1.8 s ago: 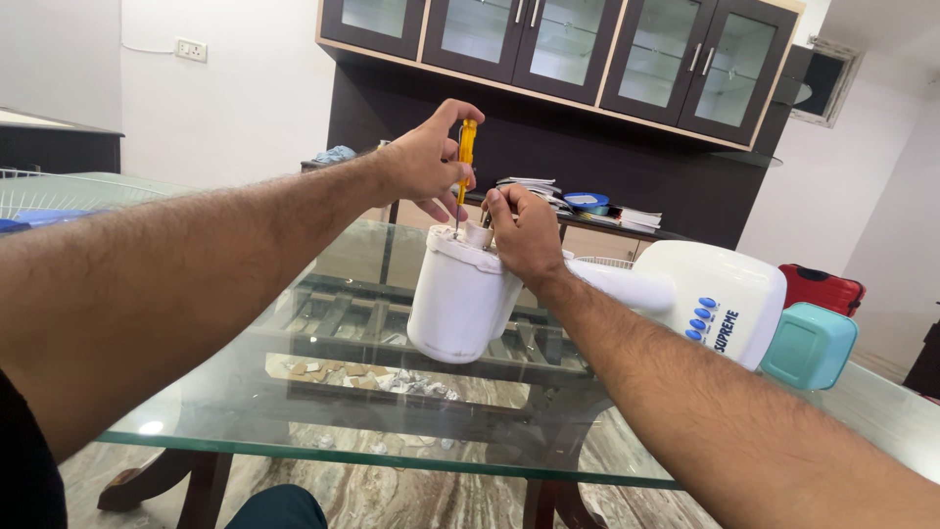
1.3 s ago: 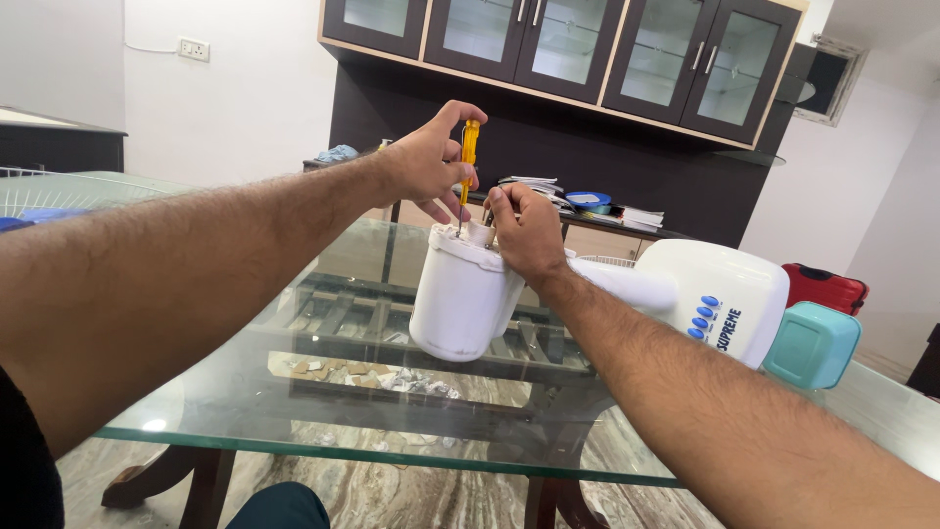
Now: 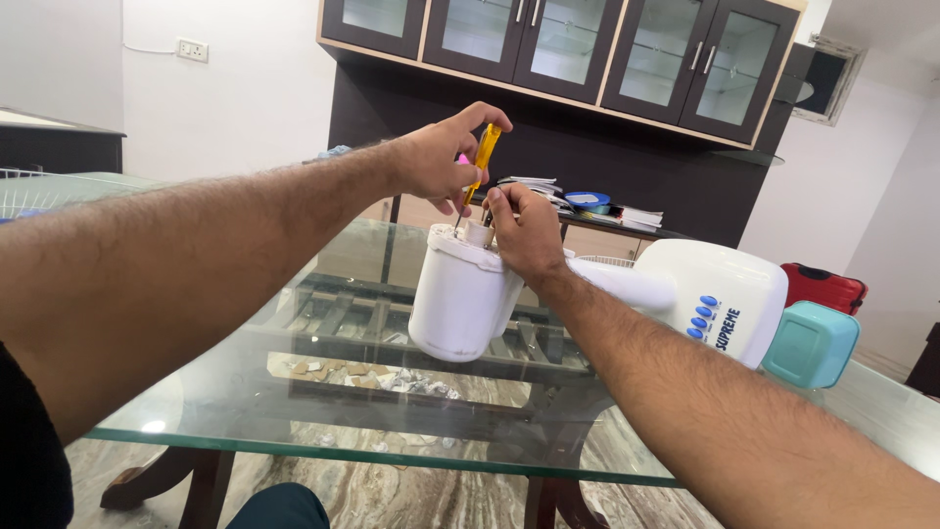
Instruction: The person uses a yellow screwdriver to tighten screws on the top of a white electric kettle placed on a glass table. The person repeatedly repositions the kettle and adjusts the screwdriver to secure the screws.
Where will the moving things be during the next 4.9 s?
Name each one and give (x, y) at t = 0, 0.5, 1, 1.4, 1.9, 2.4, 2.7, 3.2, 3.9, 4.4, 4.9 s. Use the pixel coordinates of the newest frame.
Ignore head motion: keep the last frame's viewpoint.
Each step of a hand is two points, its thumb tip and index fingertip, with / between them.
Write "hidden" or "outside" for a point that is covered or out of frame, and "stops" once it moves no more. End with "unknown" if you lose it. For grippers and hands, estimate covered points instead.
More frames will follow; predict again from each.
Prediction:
left hand: (481, 175)/(503, 124) (482, 176)/(497, 123) (483, 172)/(502, 122) (482, 172)/(494, 120) (479, 156)/(495, 118) (490, 152)/(501, 123) (486, 156)/(494, 129) (478, 139)/(482, 128) (478, 143)/(489, 123) stops

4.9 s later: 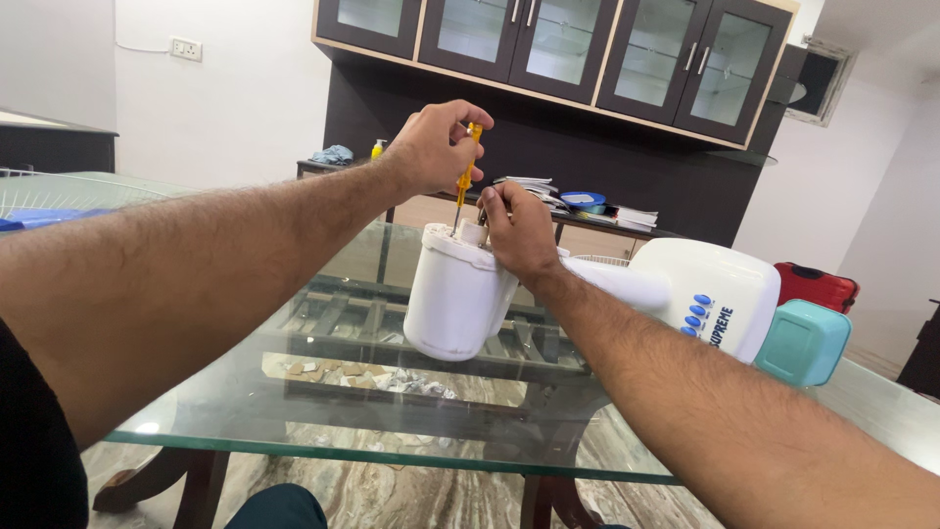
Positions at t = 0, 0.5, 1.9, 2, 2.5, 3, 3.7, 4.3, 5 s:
left hand: (476, 143)/(487, 123) (476, 142)/(485, 132) (473, 147)/(484, 127) (489, 148)/(490, 129) (468, 144)/(474, 124) (467, 138)/(459, 121) (486, 145)/(488, 128) (487, 146)/(482, 132) (456, 127)/(466, 122)

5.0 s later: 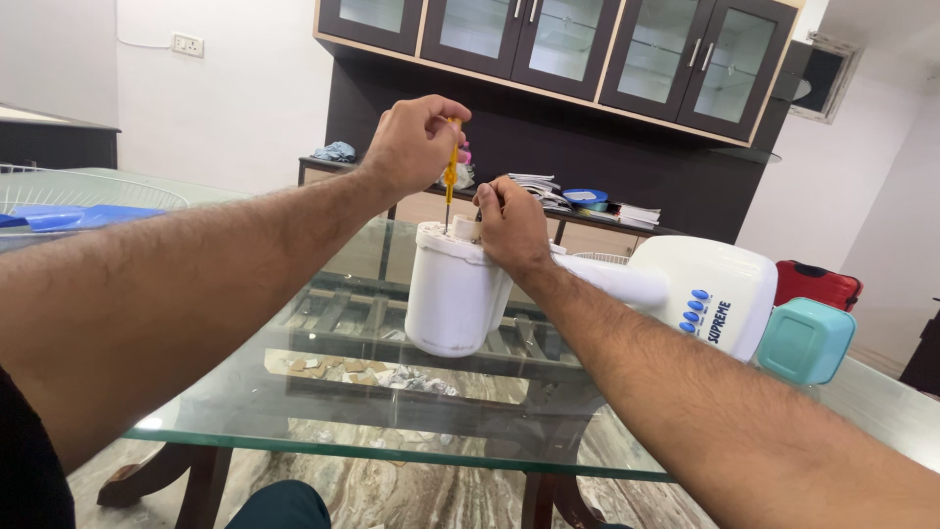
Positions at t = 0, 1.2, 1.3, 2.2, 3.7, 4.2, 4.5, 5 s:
yellow screwdriver: (452, 165) (417, 238) (419, 237) (421, 235) (465, 193) (511, 173) (541, 159) (518, 179)
left hand: (456, 123)/(466, 118) (469, 273)/(433, 230) (471, 274)/(437, 230) (471, 266)/(439, 221) (475, 205)/(466, 204) (467, 216)/(462, 209) (480, 204)/(462, 209) (479, 201)/(460, 208)
right hand: (483, 187)/(481, 206) (475, 182)/(473, 204) (482, 180)/(478, 204) (490, 177)/(483, 204) (481, 195)/(477, 191) (463, 195)/(462, 199) (583, 144)/(575, 149) (533, 143)/(529, 144)

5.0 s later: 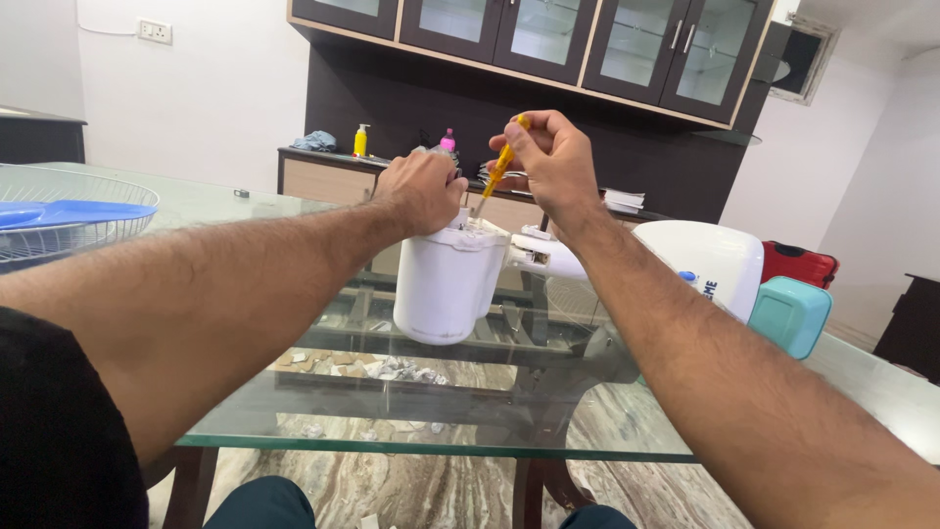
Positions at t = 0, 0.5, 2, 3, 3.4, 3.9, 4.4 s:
yellow screwdriver: (502, 163) (484, 204) (480, 205) (492, 151) (482, 160) (472, 157) (471, 156)
right hand: (517, 126)/(512, 128) (460, 222)/(466, 223) (461, 225)/(472, 230) (489, 133)/(486, 138) (483, 139)/(477, 143) (462, 143)/(465, 125) (472, 124)/(462, 124)

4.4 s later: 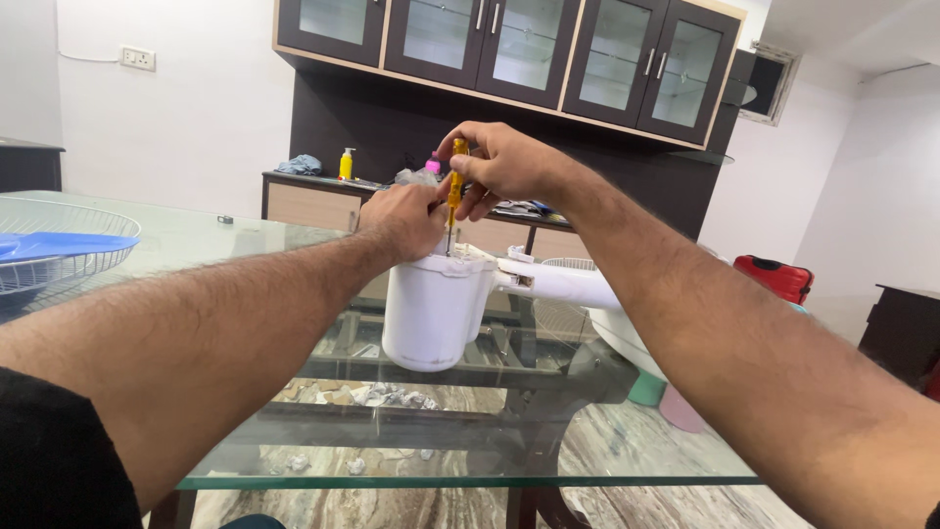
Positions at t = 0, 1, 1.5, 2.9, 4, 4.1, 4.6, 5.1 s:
yellow screwdriver: (455, 185) (462, 191) (468, 195) (467, 195) (475, 188) (481, 185) (493, 240) (459, 233)
left hand: (444, 211)/(434, 216) (448, 209)/(431, 218) (443, 207)/(432, 215) (467, 267)/(438, 216) (454, 215)/(443, 225) (455, 220)/(441, 228) (464, 213)/(447, 223) (460, 206)/(441, 223)
right hand: (456, 156)/(446, 155) (470, 175)/(455, 149) (451, 209)/(456, 214) (445, 199)/(450, 212) (446, 192)/(462, 210) (453, 193)/(469, 211) (463, 264)/(470, 256) (450, 243)/(460, 249)

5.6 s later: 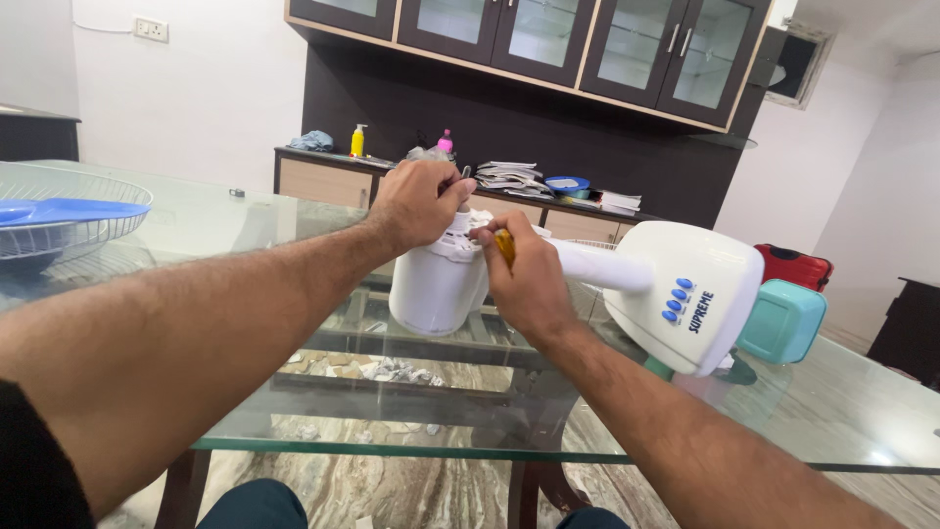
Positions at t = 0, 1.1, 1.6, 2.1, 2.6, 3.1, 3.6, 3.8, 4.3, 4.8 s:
yellow screwdriver: (505, 247) (512, 311) (521, 312) (518, 308) (506, 306) (504, 310) (508, 314) (516, 288) (501, 263) (472, 255)
white table fan body: (582, 263) (588, 269) (594, 271) (592, 268) (593, 269) (597, 273) stops
left hand: (471, 182)/(457, 201) (492, 203)/(472, 219) (492, 212)/(474, 227) (493, 216)/(478, 227) (487, 203)/(472, 222) (487, 214)/(467, 231) (485, 221)/(476, 234) (487, 218)/(475, 229) (492, 207)/(473, 224) (484, 195)/(478, 210)
right hand: (481, 230)/(488, 234) (477, 294)/(477, 283) (489, 295)/(487, 282) (485, 296)/(479, 279) (473, 291)/(474, 283) (470, 298)/(470, 289) (471, 298)/(470, 290) (483, 272)/(479, 264) (472, 245)/(480, 246) (458, 251)/(463, 244)

